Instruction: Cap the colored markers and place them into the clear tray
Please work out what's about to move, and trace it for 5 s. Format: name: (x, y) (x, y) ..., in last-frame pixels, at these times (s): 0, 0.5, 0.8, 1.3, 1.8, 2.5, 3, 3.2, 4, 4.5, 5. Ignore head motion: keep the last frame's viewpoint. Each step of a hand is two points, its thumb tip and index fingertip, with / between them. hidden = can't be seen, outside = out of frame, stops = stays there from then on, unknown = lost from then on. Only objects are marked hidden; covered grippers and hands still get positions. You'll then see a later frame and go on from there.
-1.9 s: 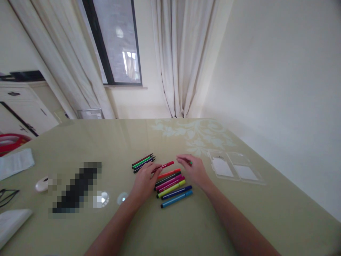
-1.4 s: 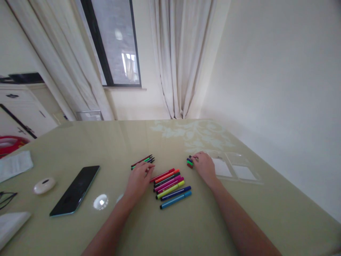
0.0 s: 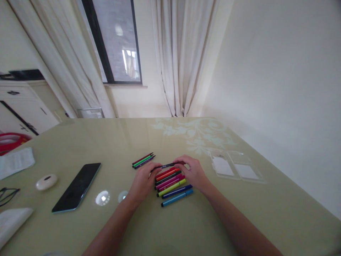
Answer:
black marker: (165, 166) (162, 165) (163, 170) (161, 172) stops
purple marker: (145, 162) (145, 162) (145, 162) (148, 162) (163, 163) (166, 166) (160, 164) (159, 169) stops
green marker: (143, 161) (143, 161) (143, 161) (143, 161) (143, 161) (143, 161) (143, 161) (143, 161) (149, 160) (163, 163) (165, 165)
purple marker cap: (191, 158) (191, 158) (191, 158) (192, 158) (181, 156) (175, 162) (167, 161) (167, 164) stops
green marker cap: (191, 161) (191, 161) (191, 161) (191, 161) (191, 161) (191, 161) (191, 161) (191, 161) (193, 157) (178, 160) (176, 162)
left hand: (160, 167)/(163, 168) (158, 166)/(160, 167) (158, 168)/(159, 173) (143, 165)/(143, 166) (157, 164)/(158, 164) (159, 167)/(162, 167) (152, 165)/(154, 165) (150, 164)/(152, 168) (143, 162)/(143, 162) (155, 164)/(157, 164) (158, 166)/(160, 167)
right hand: (176, 164)/(173, 164) (192, 149)/(189, 148) (192, 156)/(192, 158) (193, 157)/(193, 160) (183, 158)/(181, 157) (179, 162)/(176, 162) (192, 153)/(190, 153) (193, 158)/(192, 161) (193, 158)/(193, 159) (177, 162)/(176, 160) (176, 162)/(175, 161)

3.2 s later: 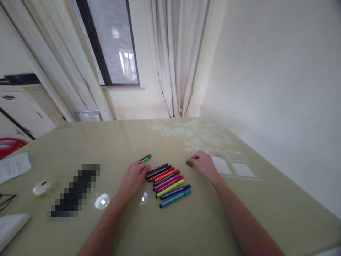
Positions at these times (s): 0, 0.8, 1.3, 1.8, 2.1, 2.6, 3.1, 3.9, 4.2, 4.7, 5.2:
yellow-green marker: (170, 188) (170, 188) (170, 188) (170, 188) (170, 188) (170, 188) (170, 188) (170, 188) (170, 188) (170, 188) (180, 184)
magenta marker: (169, 184) (169, 184) (169, 184) (169, 184) (169, 184) (169, 184) (169, 184) (169, 184) (169, 184) (169, 184) (180, 179)
green marker: (146, 160) (146, 161) (158, 164) (160, 166) (161, 167) (153, 166) (150, 170) stops
brown marker: (144, 158) (144, 158) (144, 158) (144, 158) (144, 158) (144, 158) (144, 157) (161, 164) (162, 165) (154, 164) (152, 166)
green marker cap: (189, 161) (191, 157) (176, 161) (174, 163) (171, 165) (163, 163) stops
brown marker cap: (189, 164) (189, 164) (189, 164) (189, 164) (189, 164) (189, 164) (183, 157) (172, 162) (171, 164) (161, 161) (162, 162)
left hand: (149, 165)/(151, 169) (142, 164)/(141, 164) (154, 165)/(155, 165) (157, 167)/(158, 168) (157, 167)/(159, 168) (149, 165)/(150, 167) (140, 160)/(141, 160) (156, 165)/(157, 165) (156, 165)/(158, 165) (146, 165)/(148, 165) (185, 198)/(179, 170)
right hand: (191, 159)/(191, 161) (192, 158)/(191, 159) (176, 162)/(175, 161) (174, 163)/(173, 162) (174, 165)/(173, 164) (189, 158)/(189, 161) (181, 158)/(181, 158) (174, 163)/(174, 162) (173, 164)/(172, 164) (183, 155)/(181, 152) (223, 169)/(224, 162)

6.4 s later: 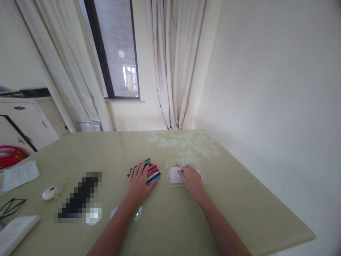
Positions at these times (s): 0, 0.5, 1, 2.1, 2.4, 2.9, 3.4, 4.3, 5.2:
light blue marker: (153, 180) (155, 178) (165, 179) (174, 176) (178, 174) (172, 179) (171, 182) stops
dark blue marker: (153, 177) (151, 179) (149, 182) (149, 182) (149, 182) (149, 182) (149, 182) (155, 180) (180, 173)
yellow-green marker: (152, 176) (149, 168) stops
magenta marker: (152, 173) (149, 164) stops
orange marker: (152, 169) (147, 163) stops
red marker: (150, 166) (147, 168) (143, 170) stops
purple marker: (132, 174) (138, 170) stops
green marker: (146, 164) (140, 167) stops
clear plastic tray: (185, 174) (187, 180) stops
left hand: (155, 178)/(149, 166) (156, 178)/(154, 180) (165, 183)/(168, 174) (170, 191)/(172, 183) (168, 195)/(170, 183) (169, 196)/(172, 183) (169, 198)/(173, 189) (152, 181)/(151, 183) (172, 197)/(173, 184)
right hand: (180, 170)/(181, 174) (187, 175)/(185, 175) (168, 174)/(168, 174) (176, 167)/(177, 163) (179, 165)/(180, 162) (173, 169)/(172, 165) (170, 175)/(169, 171) (176, 169)/(173, 170) (181, 164)/(181, 161)

